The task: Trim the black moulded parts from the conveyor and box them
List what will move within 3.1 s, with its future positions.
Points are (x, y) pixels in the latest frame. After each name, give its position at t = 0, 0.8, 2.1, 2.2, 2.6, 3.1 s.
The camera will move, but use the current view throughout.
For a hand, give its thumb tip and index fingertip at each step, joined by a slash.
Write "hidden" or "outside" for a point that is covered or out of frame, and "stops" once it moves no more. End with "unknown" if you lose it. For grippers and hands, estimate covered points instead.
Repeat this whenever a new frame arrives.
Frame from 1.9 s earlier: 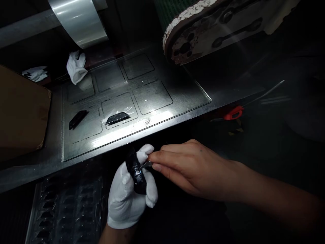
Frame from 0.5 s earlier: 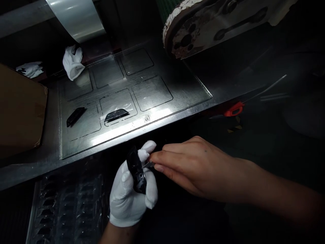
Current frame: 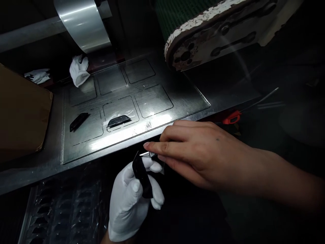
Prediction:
black moulded part: (142, 176) (134, 168) (132, 165) (137, 170) (144, 172) (148, 171)
craft knife with pale handle: (150, 155) (158, 143) (152, 154) (152, 154) (154, 154) (159, 153)
left hand: (137, 176)/(154, 162) (128, 168)/(139, 156) (128, 165)/(133, 156) (132, 168)/(140, 157) (145, 171)/(150, 159) (148, 168)/(158, 160)
right hand: (162, 157)/(148, 148) (169, 149)/(161, 147) (162, 163)/(152, 155) (161, 157)/(150, 149) (163, 153)/(160, 151) (165, 152)/(160, 149)

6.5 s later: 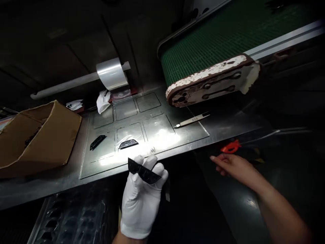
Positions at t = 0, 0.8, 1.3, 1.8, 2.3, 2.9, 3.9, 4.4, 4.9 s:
black moulded part: (144, 172) (131, 146) (130, 136) (130, 135) (122, 136) (128, 152) stops
black moulded part: (128, 144) (128, 144) (128, 144) (128, 144) (128, 144) (130, 143) (89, 237) outside hidden
craft knife with pale handle: (192, 121) (192, 121) (192, 121) (191, 118) (126, 136) (178, 118) hidden hidden (179, 122)
left hand: (137, 172)/(138, 160) (109, 162)/(109, 151) (98, 152)/(97, 147) unknown

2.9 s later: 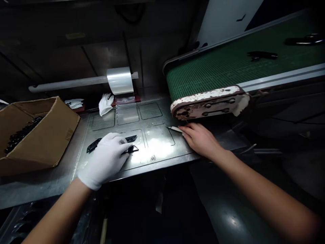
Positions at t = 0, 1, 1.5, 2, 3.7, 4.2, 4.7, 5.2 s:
black moulded part: (131, 149) outside outside hidden hidden hidden hidden hidden
black moulded part: hidden hidden hidden hidden (306, 34) (227, 108) (140, 190) (157, 206)
black plastic sprue: hidden hidden hidden hidden (291, 42) (230, 106) (151, 190) (168, 203)
left hand: (127, 150)/(131, 147) outside outside (51, 221)/(49, 208) unknown
right hand: (185, 133)/(181, 127) outside (120, 229)/(126, 219) (155, 192)/(156, 192) outside/(294, 83) unknown

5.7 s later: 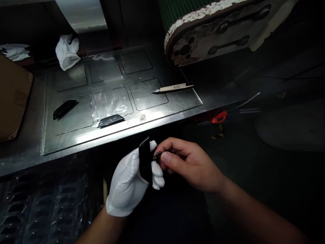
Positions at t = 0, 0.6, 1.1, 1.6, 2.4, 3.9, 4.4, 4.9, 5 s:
black moulded part: (145, 161) (148, 151) (152, 155) (156, 156) (153, 150) (113, 175) (110, 170) (108, 165) (118, 157)
craft knife with pale handle: (173, 88) (173, 88) (173, 88) (173, 88) (173, 88) (173, 88) (173, 88) (174, 92) (170, 111)
black plastic sprue: (158, 157) (160, 151) (163, 154) (167, 155) (161, 159) hidden hidden hidden hidden
left hand: (137, 154)/(153, 145) (135, 161)/(156, 162) (142, 163)/(160, 160) (137, 158)/(156, 160) (143, 155)/(143, 150) (130, 181)/(137, 159) unknown
right hand: (159, 155)/(156, 158) (162, 150)/(158, 151) (166, 150)/(165, 157) (170, 151)/(168, 158) (161, 157)/(162, 162) (127, 163)/(131, 168) unknown

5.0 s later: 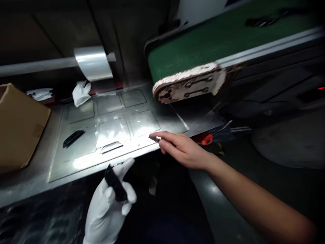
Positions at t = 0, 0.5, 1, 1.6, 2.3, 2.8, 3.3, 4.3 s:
black moulded part: (116, 183) (125, 191) (127, 200) (131, 205) (127, 204) (129, 205) (131, 203) (112, 189)
craft knife with pale handle: (159, 139) (133, 184) (135, 193) (139, 202) (135, 183) (137, 183) (137, 185) (137, 188)
left hand: (114, 182)/(123, 166) (118, 195)/(132, 172) (122, 201)/(136, 180) (126, 203)/(140, 183) (125, 206)/(137, 189) (130, 206)/(139, 190) (131, 201)/(140, 189) (112, 189)/(114, 177)
right hand: (159, 142)/(150, 139) (138, 186)/(131, 185) (141, 197)/(135, 194) (145, 206)/(137, 201) (142, 187)/(136, 183) (148, 183)/(142, 183) unknown

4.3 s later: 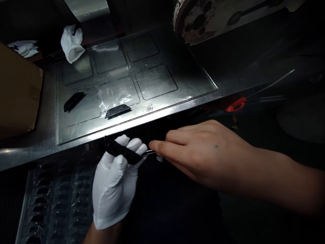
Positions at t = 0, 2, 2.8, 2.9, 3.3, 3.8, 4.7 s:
black moulded part: (123, 150) (147, 147) (152, 148) (152, 151) (141, 137) (125, 134) (117, 98)
craft knife with pale handle: (151, 152) (191, 77) (191, 77) (191, 77) (191, 77) (191, 77) (187, 77)
red air blow gun: (236, 105) (197, 160) (262, 130) (270, 113) (240, 105) stops
left hand: (122, 151)/(124, 139) (149, 146)/(150, 144) (158, 150)/(154, 143) (163, 152)/(156, 144) (142, 132)/(139, 121) (127, 133)/(115, 117) unknown
right hand: (168, 151)/(160, 150) (196, 169)/(199, 169) (249, 134)/(240, 129) (258, 112)/(251, 108) (188, 125)/(184, 130) (131, 125)/(133, 128) (185, 77)/(183, 74)

